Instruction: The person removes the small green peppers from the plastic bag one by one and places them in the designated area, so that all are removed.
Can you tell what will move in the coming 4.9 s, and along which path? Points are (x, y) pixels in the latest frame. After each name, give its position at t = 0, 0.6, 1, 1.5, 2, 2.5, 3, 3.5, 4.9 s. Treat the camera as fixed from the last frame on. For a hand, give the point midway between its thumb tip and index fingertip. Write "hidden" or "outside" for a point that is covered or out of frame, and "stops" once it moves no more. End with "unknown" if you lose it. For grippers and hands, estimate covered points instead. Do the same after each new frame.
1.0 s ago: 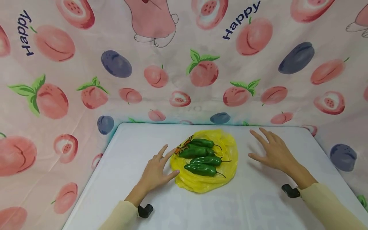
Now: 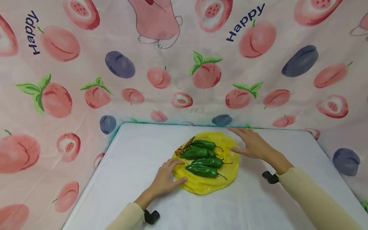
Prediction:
small green pepper: (205, 144) (205, 144) (205, 144) (205, 144) (202, 144) (203, 144) (204, 142) (211, 141) (224, 134)
right hand: (230, 139) (216, 139) (209, 140) (204, 142) (204, 144) (203, 144) (206, 144) (214, 143) (227, 135)

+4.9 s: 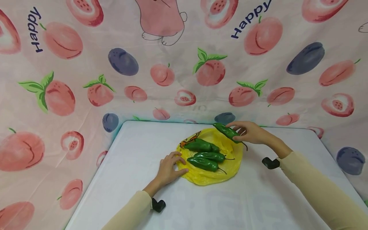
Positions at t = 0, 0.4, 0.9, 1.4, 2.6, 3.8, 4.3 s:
small green pepper: (228, 132) (229, 131) (233, 130) (235, 130) (245, 126) (254, 129) (254, 134)
right hand: (230, 133) (231, 132) (235, 131) (239, 132) (248, 127) (256, 130) (256, 134)

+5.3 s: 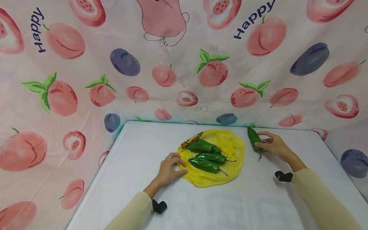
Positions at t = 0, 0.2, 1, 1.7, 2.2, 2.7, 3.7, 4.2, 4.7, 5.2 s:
right hand: (255, 139) (256, 139) (258, 139) (259, 138) (259, 138) (260, 137) (243, 132) (230, 131) (220, 131) (210, 133)

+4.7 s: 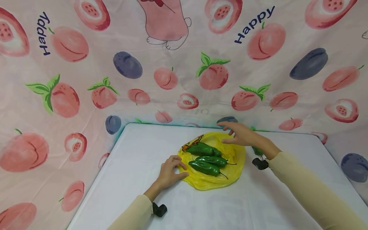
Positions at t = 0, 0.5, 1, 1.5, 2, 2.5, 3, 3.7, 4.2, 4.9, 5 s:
small green pepper: (199, 149) (199, 149) (199, 149) (199, 149) (197, 149) (198, 149) (198, 149) (199, 149) (200, 146) (202, 138) (203, 138)
right hand: (220, 133) (210, 136) (202, 140) (196, 144) (197, 147) (198, 149) (198, 150) (199, 149) (201, 146) (204, 138) (204, 138)

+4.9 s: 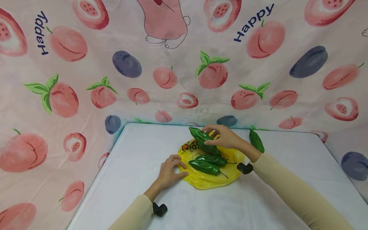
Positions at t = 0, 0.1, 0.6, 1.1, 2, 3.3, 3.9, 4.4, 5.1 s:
small green pepper: (202, 137) (202, 137) (204, 136) (215, 135) (251, 132) (273, 138) (270, 141) (269, 143) (269, 144)
right hand: (204, 138) (204, 137) (205, 137) (217, 135) (253, 133) (275, 137) (272, 139) (270, 141) (269, 141)

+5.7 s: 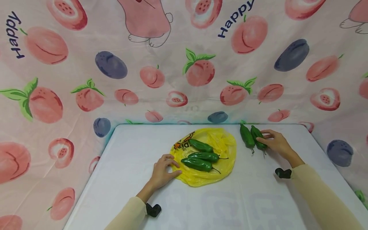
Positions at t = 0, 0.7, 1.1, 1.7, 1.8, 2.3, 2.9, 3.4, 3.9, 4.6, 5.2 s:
right hand: (259, 135) (259, 135) (260, 135) (261, 127) (260, 126) (254, 126) (243, 127) (234, 126) (223, 127) (211, 131) (203, 138)

